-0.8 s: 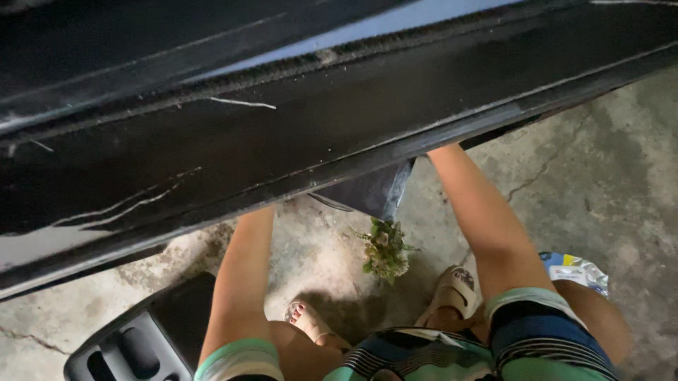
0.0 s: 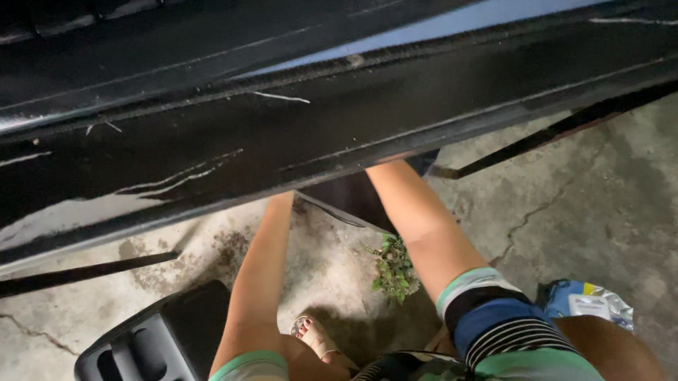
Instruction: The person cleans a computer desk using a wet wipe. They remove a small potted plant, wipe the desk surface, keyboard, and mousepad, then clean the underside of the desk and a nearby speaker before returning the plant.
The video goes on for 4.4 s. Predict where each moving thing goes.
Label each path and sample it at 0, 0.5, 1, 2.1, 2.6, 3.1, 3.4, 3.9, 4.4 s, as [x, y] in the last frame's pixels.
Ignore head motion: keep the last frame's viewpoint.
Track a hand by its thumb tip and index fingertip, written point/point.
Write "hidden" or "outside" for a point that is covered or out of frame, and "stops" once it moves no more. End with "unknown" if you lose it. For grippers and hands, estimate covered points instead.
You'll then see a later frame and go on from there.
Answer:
white wet wipe: hidden [390, 171] [378, 223] [373, 218] [363, 230] [313, 291] [345, 272] [342, 271] [340, 263]
left hand: [288, 144]/[290, 144] [280, 153]/[285, 151] [272, 170]/[284, 166] [356, 222]/[338, 213] [340, 241]/[339, 236] [296, 289]/[288, 280] [355, 279]/[355, 277] [346, 269]/[330, 264] [358, 266]/[337, 257]
right hand: [319, 141]/[322, 109] [393, 189]/[403, 156] [387, 247]/[363, 225] [398, 191]/[387, 184] [386, 212]/[383, 201] [392, 249]/[382, 233] [405, 224]/[399, 214] [407, 235]/[406, 232] [406, 231]/[407, 229]

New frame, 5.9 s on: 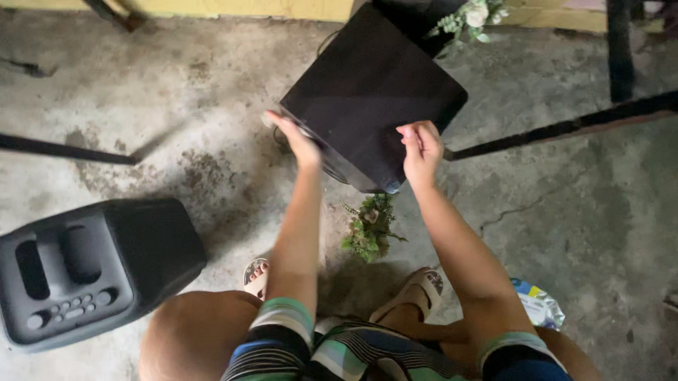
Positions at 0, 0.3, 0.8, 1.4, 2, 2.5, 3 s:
white wet wipe: [288, 125] [349, 160] [357, 139] [368, 122] [417, 158] [417, 186] [462, 175]
black box-shaped subwoofer: [371, 97] [371, 97] [415, 138] [522, 170] outside stops
left hand: [287, 118]/[267, 108] [373, 159]/[329, 146] [389, 149]/[347, 129] [387, 146]/[374, 112] [443, 188]/[446, 148] [420, 217]/[440, 185] [470, 215]/[494, 179]
right hand: [408, 126]/[402, 129] [468, 80]/[479, 66] [487, 110]/[484, 104] [494, 187]/[485, 183] [487, 191]/[472, 186] [462, 194]/[456, 190] [446, 206]/[443, 206]

